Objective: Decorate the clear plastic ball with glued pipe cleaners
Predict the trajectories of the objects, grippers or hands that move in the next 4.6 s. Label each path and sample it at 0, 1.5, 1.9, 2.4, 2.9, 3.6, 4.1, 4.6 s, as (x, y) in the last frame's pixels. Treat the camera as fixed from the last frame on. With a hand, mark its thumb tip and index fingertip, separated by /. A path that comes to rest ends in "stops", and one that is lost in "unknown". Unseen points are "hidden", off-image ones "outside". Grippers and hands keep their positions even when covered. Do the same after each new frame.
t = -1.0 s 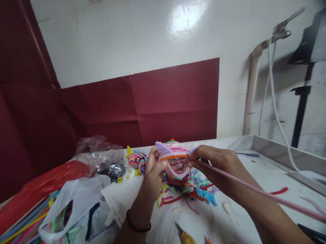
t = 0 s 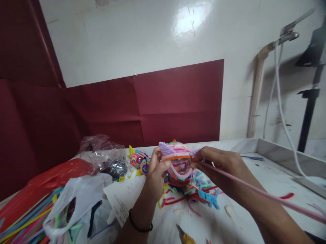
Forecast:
long pink pipe cleaner: (260, 190) (228, 176) (244, 182) (253, 185) (260, 187) (266, 189) (269, 187) (271, 192)
left hand: (170, 161)/(169, 149) (173, 166)/(171, 153) (172, 164)/(170, 151) (171, 163)/(170, 150) (172, 164)/(169, 149) (180, 167)/(173, 147) (186, 171)/(167, 144) (190, 170)/(170, 147)

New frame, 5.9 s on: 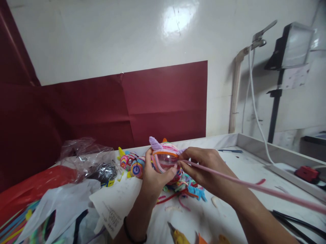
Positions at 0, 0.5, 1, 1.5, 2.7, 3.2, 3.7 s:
clear plastic ball decorated with pipe cleaners: (166, 157) (165, 158) (165, 158) (165, 158) (160, 157) (155, 157) (157, 155)
long pink pipe cleaner: (249, 184) (248, 185) (252, 174) (251, 184) (232, 199) (212, 153) (191, 114)
left hand: (177, 164)/(158, 146) (176, 164)/(157, 147) (175, 163)/(156, 147) (175, 163)/(156, 146) (169, 160)/(154, 149) (162, 157)/(151, 151) (162, 156)/(153, 152)
right hand: (181, 161)/(181, 166) (179, 161)/(181, 168) (183, 158)/(183, 165) (181, 156)/(181, 164) (175, 159)/(173, 166) (187, 153)/(184, 158) (214, 138)/(211, 140)

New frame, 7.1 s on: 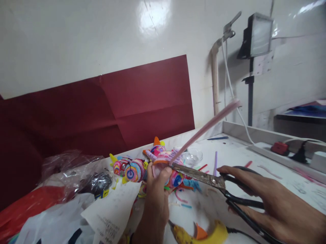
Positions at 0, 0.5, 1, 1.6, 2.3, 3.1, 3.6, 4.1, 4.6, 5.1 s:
clear plastic ball decorated with pipe cleaners: (163, 167) (165, 167) (166, 168) (166, 167) (163, 163) (173, 172) (168, 178) (164, 182) (164, 184) (163, 184)
long pink pipe cleaner: (205, 129) (206, 129) (224, 138) (214, 172) (197, 229) stops
large black-handled scissors: (222, 185) (223, 188) (226, 187) (235, 186) (254, 201) (266, 208) stops
left hand: (168, 166)/(157, 157) (168, 167)/(156, 158) (170, 166)/(158, 159) (169, 166)/(158, 157) (165, 165)/(155, 152) (184, 179)/(154, 157) (179, 184)/(151, 164) (171, 188)/(145, 173) stops
right hand: (232, 199)/(218, 169) (235, 203)/(217, 172) (236, 194)/(219, 174) (246, 197)/(229, 175) (265, 196)/(248, 193) (192, 183)/(196, 157) (189, 188)/(191, 161) (181, 193)/(181, 162) (181, 192)/(178, 164) (178, 190)/(176, 165)

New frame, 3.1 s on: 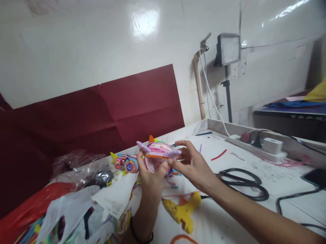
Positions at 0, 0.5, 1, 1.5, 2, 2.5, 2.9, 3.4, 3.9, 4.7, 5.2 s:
clear plastic ball decorated with pipe cleaners: (158, 156) (154, 160) (152, 164) (153, 165) (152, 166) (152, 168) (152, 169) (153, 172) (153, 177) (149, 193) (151, 199)
left hand: (165, 160)/(146, 148) (162, 163)/(144, 153) (157, 167)/(140, 160) (157, 167)/(141, 162) (158, 168)/(141, 163) (157, 170)/(142, 164) (154, 175)/(142, 165) (154, 184)/(144, 167) (154, 186)/(144, 172) (152, 203)/(133, 188) (157, 210)/(131, 196)
right hand: (168, 160)/(174, 146) (166, 163)/(171, 149) (163, 168)/(165, 151) (163, 168)/(163, 152) (162, 168)/(162, 153) (162, 168)/(162, 156) (161, 167)/(164, 154) (162, 168)/(165, 155) (160, 172)/(164, 160) (155, 187)/(159, 178) (156, 185)/(155, 183)

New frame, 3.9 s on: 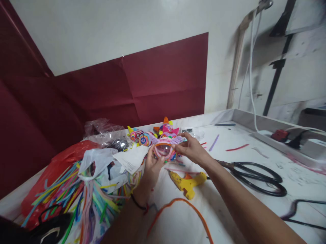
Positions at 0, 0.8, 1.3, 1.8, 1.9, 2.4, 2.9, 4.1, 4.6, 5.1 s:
clear plastic ball decorated with pipe cleaners: (164, 149) (158, 161) (159, 167) stops
left hand: (165, 156)/(156, 144) (160, 168)/(144, 155) (163, 174)/(142, 161) (161, 176)/(142, 162) (161, 176)/(140, 162) (159, 176)/(137, 161) (159, 176)/(157, 163) (160, 169)/(164, 164) stops
right hand: (171, 146)/(176, 138) (164, 158)/(169, 152) (164, 157)/(163, 156) (163, 163)/(165, 155) (162, 164)/(165, 156) (163, 163)/(165, 155) (162, 164)/(165, 156) (163, 163)/(164, 155) (165, 161)/(166, 154) (196, 184)/(185, 178)

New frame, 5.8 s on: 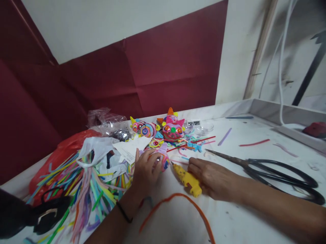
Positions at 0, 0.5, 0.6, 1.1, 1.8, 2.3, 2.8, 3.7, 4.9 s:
yellow hot glue gun: (188, 180) (194, 159) (193, 157) (188, 156) (186, 156) stops
right hand: (202, 185)/(189, 178) (192, 169)/(192, 171) (189, 166)/(191, 170) (184, 164)/(187, 168) (182, 162)/(188, 169) (183, 162)/(176, 163) (183, 162)/(172, 156) (182, 161)/(172, 155) (182, 160)/(172, 152)

